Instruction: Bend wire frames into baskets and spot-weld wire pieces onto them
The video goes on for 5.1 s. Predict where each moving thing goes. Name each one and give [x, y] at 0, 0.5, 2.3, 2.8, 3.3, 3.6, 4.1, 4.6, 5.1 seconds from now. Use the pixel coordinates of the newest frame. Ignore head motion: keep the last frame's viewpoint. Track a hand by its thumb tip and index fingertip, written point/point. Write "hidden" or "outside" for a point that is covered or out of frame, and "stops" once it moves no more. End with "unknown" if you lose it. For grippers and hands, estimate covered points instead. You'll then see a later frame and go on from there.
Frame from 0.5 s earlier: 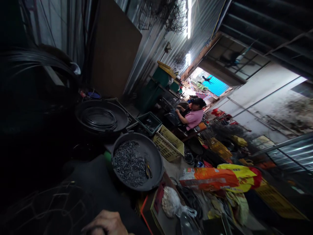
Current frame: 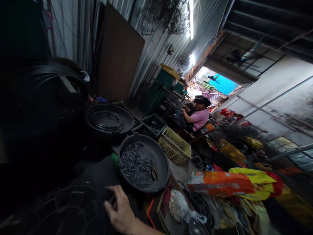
round wire basket frame: [68, 214] outside [71, 220] [71, 220] [71, 220] [71, 220] [81, 231] outside [75, 232]
large thin wire ring: hidden hidden hidden [109, 106] [100, 193] outside outside outside outside
right hand: [104, 207]/[104, 192] [103, 199]/[95, 198] [95, 130]/[95, 127] [124, 107]/[121, 105] [125, 154]/[119, 151] [80, 196]/[79, 189] [89, 194]/[81, 189] [86, 200]/[85, 191] [102, 193]/[100, 186]

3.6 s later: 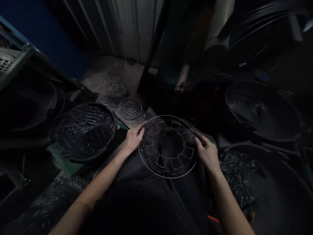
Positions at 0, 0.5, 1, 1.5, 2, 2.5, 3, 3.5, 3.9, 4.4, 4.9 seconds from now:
round wire basket frame: [169, 147] [170, 150] [165, 146] [171, 147] [170, 150] [168, 151] [168, 149] [168, 151] [169, 151] [165, 144] [160, 136]
large thin wire ring: [168, 146] [169, 147] [168, 143] [178, 146] [177, 147] [175, 147] [177, 145] [177, 147] [180, 147] [176, 142] [165, 136]
left hand: [144, 129]/[146, 122] [143, 133]/[148, 126] [145, 129]/[147, 126] [154, 129]/[154, 125] [175, 117]/[174, 120] [176, 118]/[175, 122] [177, 118]/[176, 121] [176, 119]/[175, 124] [179, 121]/[175, 126] [166, 115]/[161, 120] [151, 112]/[150, 116]
right hand: [197, 137]/[194, 132] [194, 141]/[190, 134] [195, 142]/[193, 137] [208, 152]/[206, 146] [207, 151]/[204, 142] [204, 151]/[202, 145] [207, 153]/[204, 147] [211, 145]/[206, 145] [208, 143]/[202, 141] [205, 155]/[199, 146] [194, 136]/[190, 131]

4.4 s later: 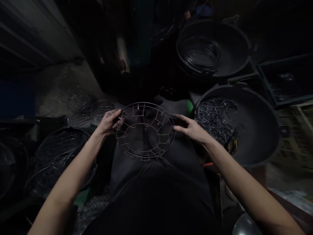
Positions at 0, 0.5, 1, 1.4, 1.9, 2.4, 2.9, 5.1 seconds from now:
round wire basket frame: [146, 133] [136, 130] [130, 129] [130, 129] [129, 131] [131, 163] [133, 167] [154, 132]
large thin wire ring: [146, 131] [136, 129] [130, 129] [130, 129] [129, 131] [131, 162] [133, 166] [155, 134]
left hand: [122, 111]/[123, 117] [111, 114]/[114, 117] [106, 116]/[109, 120] [107, 118]/[109, 122] [104, 120]/[107, 124] [101, 145]/[106, 147] [100, 150]/[105, 151] [113, 143]/[122, 141]
right hand: [173, 129]/[169, 121] [158, 116]/[156, 111] [153, 128]/[152, 126] [149, 138]/[150, 131] [152, 139]/[151, 139] [157, 174]/[160, 183] [168, 163]/[167, 157] [171, 127]/[173, 130]

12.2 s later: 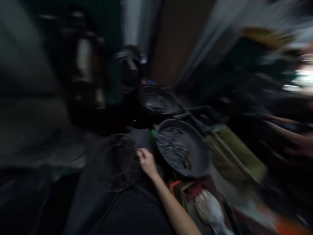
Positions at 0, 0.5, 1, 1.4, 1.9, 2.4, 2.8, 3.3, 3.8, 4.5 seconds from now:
round wire basket frame: [119, 163] [117, 163] [114, 164] [112, 165] [112, 165] [113, 162] [114, 160] stops
round wire grate with parallel bars: hidden outside outside outside [115, 163] [116, 162] stops

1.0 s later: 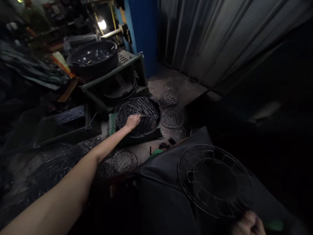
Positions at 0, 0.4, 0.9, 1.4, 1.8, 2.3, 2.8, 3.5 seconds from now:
round wire grate with parallel bars: [142, 116] [175, 93] [221, 175] [217, 173] stops
left hand: [139, 119]/[139, 118] [175, 98]/[174, 96] [238, 151]/[233, 149] [224, 148]/[229, 150] [224, 149]/[220, 146] [223, 149]/[213, 147] [224, 148]/[214, 147] [224, 147]/[216, 148]

